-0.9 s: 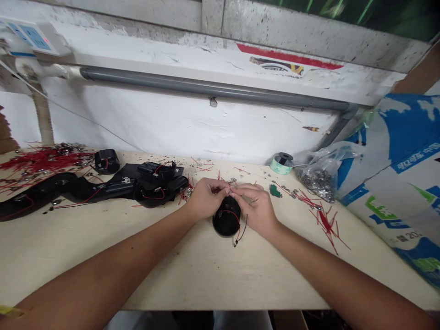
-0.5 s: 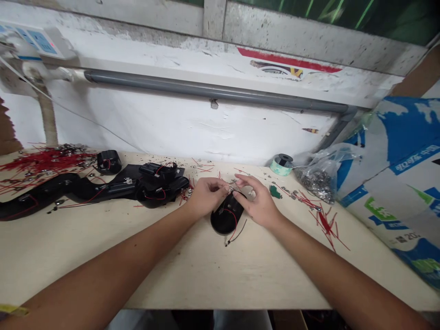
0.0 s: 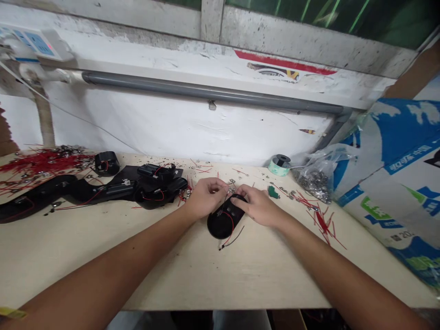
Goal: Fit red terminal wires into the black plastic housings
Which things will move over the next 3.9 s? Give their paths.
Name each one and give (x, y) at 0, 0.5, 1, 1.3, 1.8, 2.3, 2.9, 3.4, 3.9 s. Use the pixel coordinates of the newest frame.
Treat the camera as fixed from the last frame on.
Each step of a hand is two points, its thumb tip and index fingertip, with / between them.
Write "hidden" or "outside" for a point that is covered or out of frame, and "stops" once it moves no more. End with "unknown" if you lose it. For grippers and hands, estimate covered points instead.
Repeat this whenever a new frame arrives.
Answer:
black cylindrical plastic housing with wires: (226, 216) (232, 208) (232, 202) (233, 198) (232, 203) (234, 200) (236, 202) (236, 201) (239, 204)
left hand: (232, 189)/(231, 191) (230, 187)/(229, 184) (236, 198)/(231, 184) (235, 193)/(228, 179) (232, 189)/(231, 183) (231, 181)/(234, 185) (235, 189)/(234, 194) (234, 188)/(234, 188) (235, 196)/(233, 199)
right hand: (232, 198)/(237, 200) (238, 193)/(238, 179) (240, 183)/(240, 173) (239, 182)/(227, 185) (234, 185)/(227, 183) (236, 184)/(229, 186) (236, 186)/(228, 190) (237, 185)/(231, 188) (235, 186)/(231, 192)

